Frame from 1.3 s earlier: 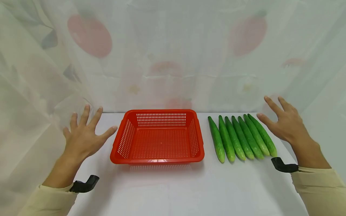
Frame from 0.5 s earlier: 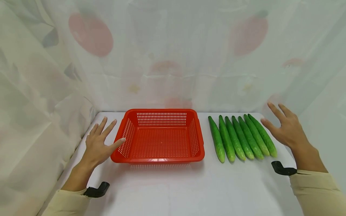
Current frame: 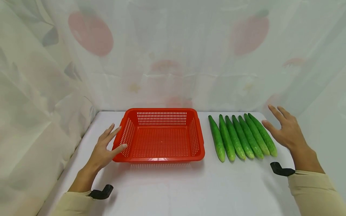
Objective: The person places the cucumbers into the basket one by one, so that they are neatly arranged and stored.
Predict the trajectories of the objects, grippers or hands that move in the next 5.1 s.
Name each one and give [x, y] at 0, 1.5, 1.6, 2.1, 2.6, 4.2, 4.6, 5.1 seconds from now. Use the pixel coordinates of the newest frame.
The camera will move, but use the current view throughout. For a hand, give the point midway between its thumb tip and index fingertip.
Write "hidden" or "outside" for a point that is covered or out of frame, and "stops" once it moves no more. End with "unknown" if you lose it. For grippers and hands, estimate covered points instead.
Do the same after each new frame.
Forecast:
green cucumber: [264, 134] [264, 134] [264, 134] [264, 134] [263, 132] [272, 125] [272, 120] [266, 114]
left hand: [118, 136] [121, 146] stops
right hand: [266, 114] [272, 125] [272, 126] [272, 130] [269, 137] [284, 133] [286, 128] [283, 121]

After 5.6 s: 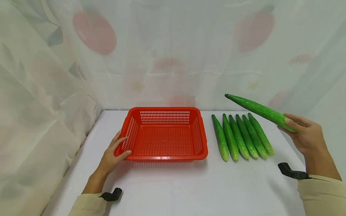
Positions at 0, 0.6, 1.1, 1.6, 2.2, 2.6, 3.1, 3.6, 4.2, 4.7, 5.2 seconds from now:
green cucumber: [262, 110] [243, 110] [228, 113] [213, 118] [196, 126] [184, 135] [172, 143] [169, 146] [167, 149] [165, 151] [163, 152]
right hand: [282, 118] [265, 115] [250, 116] [234, 120] [215, 127] [201, 133] [186, 139] [179, 142] [172, 147] stops

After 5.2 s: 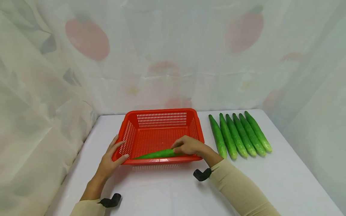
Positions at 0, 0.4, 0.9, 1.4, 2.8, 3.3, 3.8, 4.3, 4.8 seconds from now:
right hand: [168, 151] [168, 148] [170, 142] [183, 132] [246, 117] [263, 116] [269, 115] [270, 118] [269, 121]

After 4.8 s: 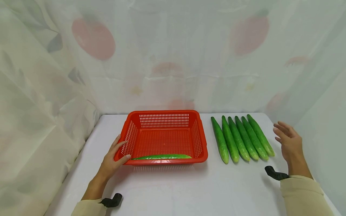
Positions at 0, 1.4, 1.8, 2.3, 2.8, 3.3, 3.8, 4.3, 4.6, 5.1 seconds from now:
green cucumber: [261, 135] [261, 134] [260, 133] [264, 132] [266, 125] [264, 121] [255, 116] [245, 115] [234, 115] [216, 118]
right hand: [273, 125] [262, 137] [264, 140] [267, 138] [272, 133] [273, 129] [267, 124] [261, 124] [253, 123] [233, 124]

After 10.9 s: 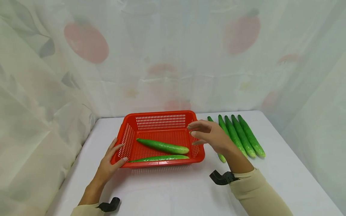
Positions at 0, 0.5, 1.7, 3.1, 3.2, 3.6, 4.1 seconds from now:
right hand: [187, 131] [200, 137] [255, 128] [257, 140] [256, 141] [256, 143] [259, 143]

